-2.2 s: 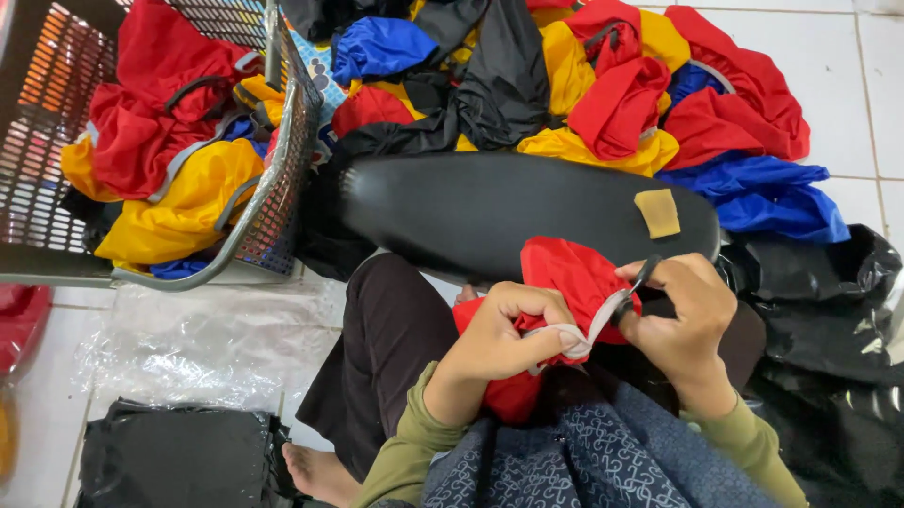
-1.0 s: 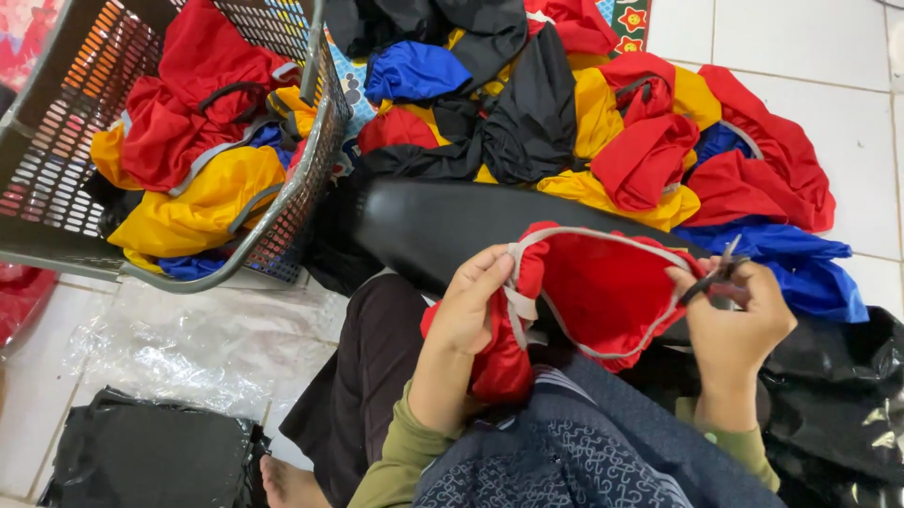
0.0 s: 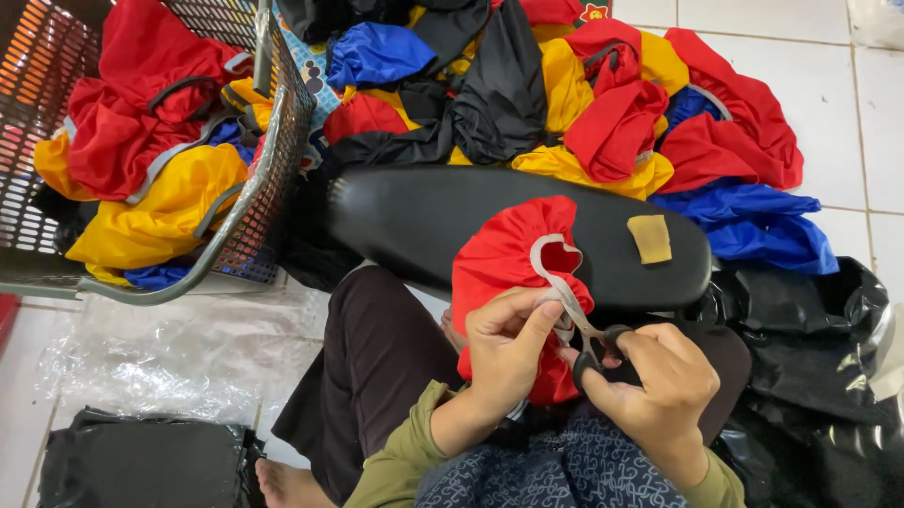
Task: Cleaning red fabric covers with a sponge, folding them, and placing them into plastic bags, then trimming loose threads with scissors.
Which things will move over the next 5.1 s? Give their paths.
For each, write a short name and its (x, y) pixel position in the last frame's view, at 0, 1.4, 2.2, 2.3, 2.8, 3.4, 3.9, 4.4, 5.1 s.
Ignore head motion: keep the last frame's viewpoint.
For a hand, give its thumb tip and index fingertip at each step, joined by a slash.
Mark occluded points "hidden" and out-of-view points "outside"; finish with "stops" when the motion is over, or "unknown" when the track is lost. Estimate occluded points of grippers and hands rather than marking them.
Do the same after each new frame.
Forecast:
red fabric cover with gray trim: (517, 275) (522, 268) (526, 271) (528, 270) (530, 270) (543, 289) (606, 330) (535, 292) (578, 305)
black-handled scissors: (590, 339) (600, 341) (604, 344) (604, 345) (607, 350) (637, 333) (732, 312) (665, 352) (741, 361)
left hand: (555, 304)/(562, 297) (569, 310)/(573, 311) (584, 321)/(586, 316) (582, 321)/(587, 315) (578, 322)/(584, 318) (577, 347)/(593, 349) (521, 295)/(510, 275) (608, 344)/(618, 335) (609, 366)/(612, 299)
right hand: (581, 341)/(612, 366) (590, 340)/(637, 386) (622, 364)/(629, 377) (621, 363)/(631, 382) (620, 353)/(633, 386) (601, 363)/(593, 331) (685, 308)/(698, 294) (625, 341)/(633, 335) (703, 351)/(709, 335)

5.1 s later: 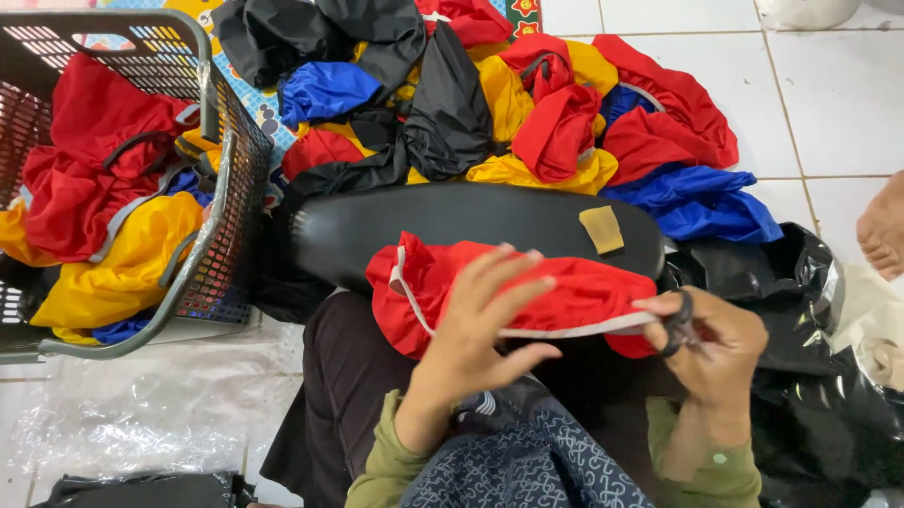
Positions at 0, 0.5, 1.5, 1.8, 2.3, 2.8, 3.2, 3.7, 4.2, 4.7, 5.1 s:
red fabric cover with gray trim: (530, 296) (524, 283) (558, 296) (550, 303) (561, 287) (552, 280) (562, 311) (568, 329) (548, 304) (555, 322) (520, 293)
black-handled scissors: (681, 326) (684, 296) (616, 332) (613, 321) (658, 297) (700, 296) (617, 294) (661, 267) (657, 279) (681, 271) (634, 341)
left hand: (560, 348)/(550, 283) (557, 332)/(555, 325) (569, 332)/(578, 312) (522, 314)/(522, 304) (500, 310)/(498, 311) (442, 282)/(446, 290) (570, 327)/(563, 288) (541, 346)/(549, 290) (566, 334)/(553, 305) (547, 330)/(599, 318) (547, 322)/(537, 350)
right hand: (646, 321)/(650, 306) (663, 289)/(665, 267) (575, 325)/(591, 309) (584, 316)/(591, 306) (617, 275)/(639, 276) (660, 287)/(671, 277) (567, 315)/(580, 294) (595, 291)/(609, 278) (590, 292)/(607, 280) (628, 259)/(643, 258) (593, 366)/(608, 334)

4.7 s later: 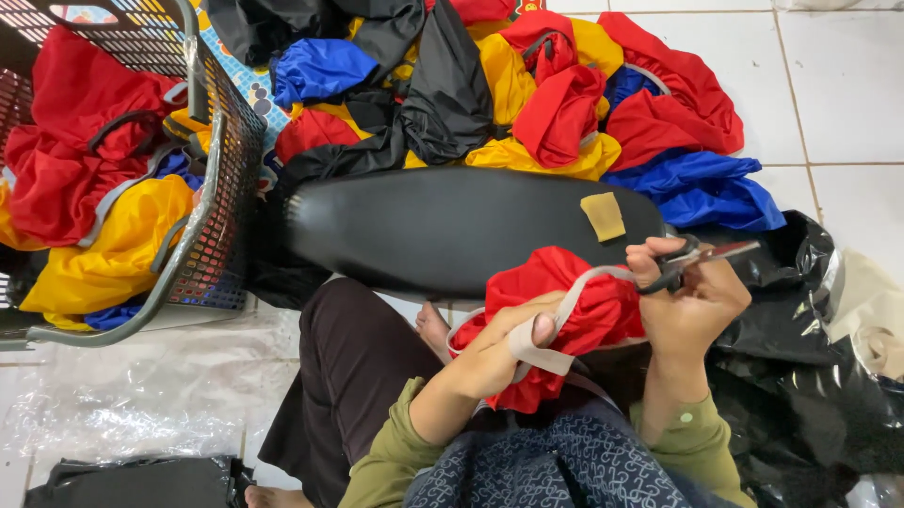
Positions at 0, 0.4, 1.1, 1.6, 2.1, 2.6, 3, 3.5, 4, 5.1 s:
red fabric cover with gray trim: (558, 310) (524, 281) (506, 273) (515, 274) (517, 274) (548, 295) (540, 310) (515, 283) (506, 311) (471, 338)
black-handled scissors: (689, 260) (640, 331) (587, 338) (588, 335) (590, 343) (675, 341) (596, 343) (702, 255) (610, 295) (583, 299)
left hand: (552, 320)/(604, 307) (552, 312)/(540, 340) (562, 323)/(551, 303) (564, 317)/(553, 310) (563, 312)/(551, 308) (574, 338)/(582, 353) (515, 309)/(526, 312) (393, 256)/(405, 251) (531, 301)/(540, 295) (559, 344)/(543, 328)
right hand: (634, 246)/(650, 246) (597, 357)/(612, 323) (605, 352)/(620, 370) (608, 349)/(626, 370) (600, 346)/(624, 379) (625, 340)/(628, 310) (561, 357)/(568, 344) (642, 261)/(663, 248) (564, 284)/(589, 273) (524, 308)/(536, 288)

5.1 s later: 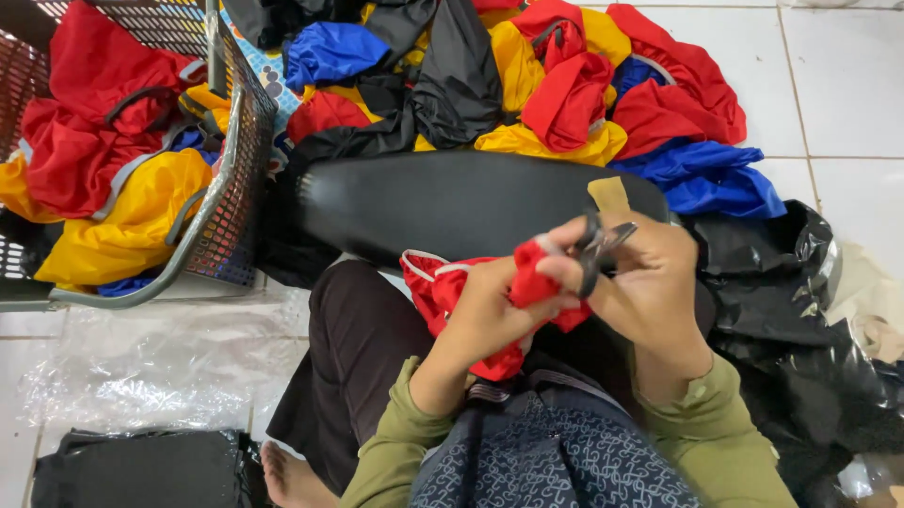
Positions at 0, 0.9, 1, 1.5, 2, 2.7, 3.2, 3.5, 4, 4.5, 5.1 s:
red fabric cover with gray trim: (487, 294) (473, 281) (482, 282) (515, 245) (516, 256) (523, 276) (537, 281) (486, 260) (479, 247) (485, 241) (492, 239)
black-handled scissors: (599, 250) (605, 286) (614, 286) (597, 310) (623, 306) (643, 296) (615, 233) (588, 281) (566, 285) (572, 286) (576, 284)
left hand: (571, 302)/(556, 287) (429, 228)/(376, 213) (459, 225)/(324, 220) (570, 303)/(556, 280) (567, 291)/(559, 277) (565, 269)/(570, 257) (533, 251)/(538, 244) (527, 259)/(525, 232) (536, 265)/(530, 242) (543, 262)/(541, 242) (550, 265)/(548, 251)
right hand: (542, 259)/(553, 242) (542, 303)/(560, 286) (556, 302)/(570, 286) (552, 307)/(564, 291) (575, 307)/(590, 292) (585, 285)/(604, 280) (571, 228)/(595, 221) (548, 301)/(570, 284) (544, 294)/(600, 317) (593, 300)/(605, 319) (585, 287)/(603, 310)

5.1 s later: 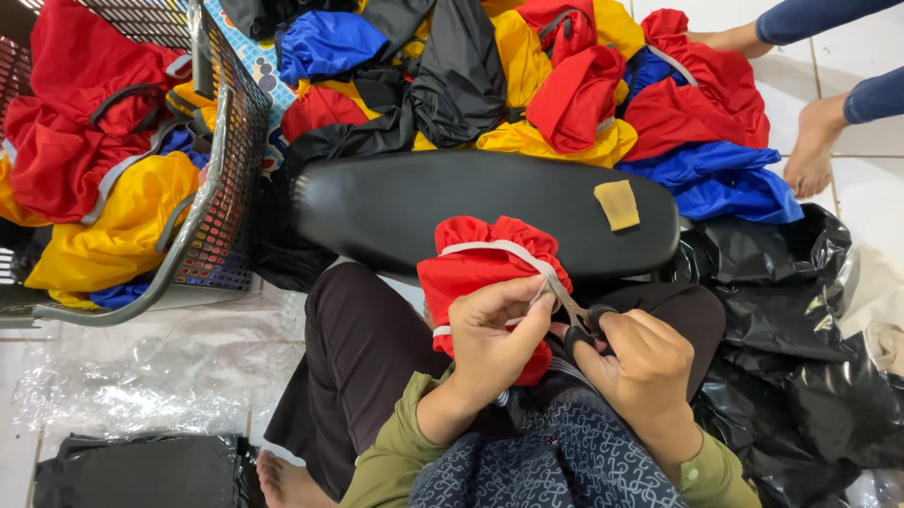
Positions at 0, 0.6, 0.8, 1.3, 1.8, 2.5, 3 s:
red fabric cover with gray trim: (489, 271) (500, 278) (503, 288) (503, 308) (513, 298) (523, 288) (485, 308)
black-handled scissors: (578, 316) (663, 332) (617, 341) (616, 332) (645, 281) (698, 268) (582, 290)
left hand: (549, 300)/(548, 286) (578, 340)/(571, 343) (577, 352)/(581, 354) (520, 329)/(526, 318) (511, 293)/(470, 243) (384, 283)/(381, 236) (379, 268)/(390, 269)
right hand: (587, 320)/(605, 346) (613, 337)/(618, 303) (581, 364)/(575, 322) (580, 356)/(584, 332) (596, 297)/(602, 271) (644, 256)/(661, 237) (548, 321)/(554, 283)

